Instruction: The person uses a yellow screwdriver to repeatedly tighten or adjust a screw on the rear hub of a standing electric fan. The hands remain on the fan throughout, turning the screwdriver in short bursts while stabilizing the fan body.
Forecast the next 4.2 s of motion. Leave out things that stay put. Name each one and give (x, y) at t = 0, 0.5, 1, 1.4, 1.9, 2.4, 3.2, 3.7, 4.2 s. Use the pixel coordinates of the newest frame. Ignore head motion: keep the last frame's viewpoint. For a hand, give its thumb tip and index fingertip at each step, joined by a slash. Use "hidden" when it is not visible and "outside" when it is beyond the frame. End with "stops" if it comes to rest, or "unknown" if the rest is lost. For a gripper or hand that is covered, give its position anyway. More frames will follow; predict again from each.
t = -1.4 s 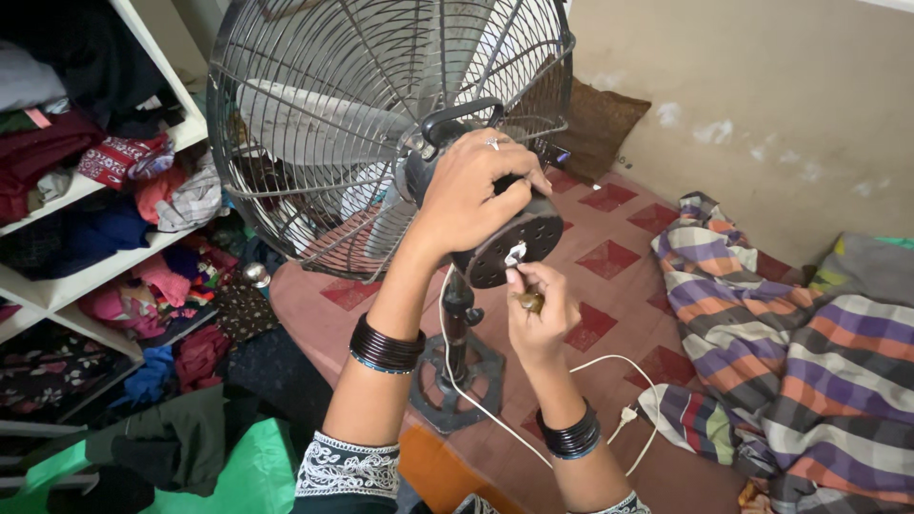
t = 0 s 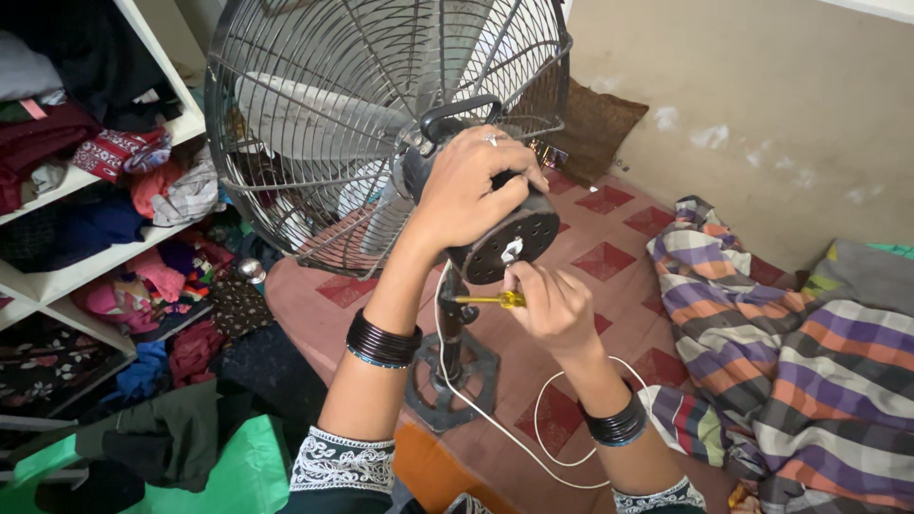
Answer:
yellow screwdriver: (500, 300) (495, 296) (511, 319) (531, 286) (522, 288) (547, 287) (522, 106) (517, 105) (516, 113)
left hand: (524, 184)/(532, 188) (524, 184)/(534, 185) (521, 183)/(531, 183) (505, 184)/(530, 169) (499, 188)/(501, 124) (497, 192)/(490, 108) (490, 163)/(484, 131) (485, 165)/(482, 129) (472, 168)/(478, 126)
right hand: (511, 267)/(519, 264) (507, 264)/(515, 267) (525, 277)/(528, 264) (510, 259)/(522, 256) (507, 260)/(518, 255) (539, 247)/(547, 241) (489, 135)/(491, 132) (489, 136)/(495, 132) (491, 134)/(502, 134)

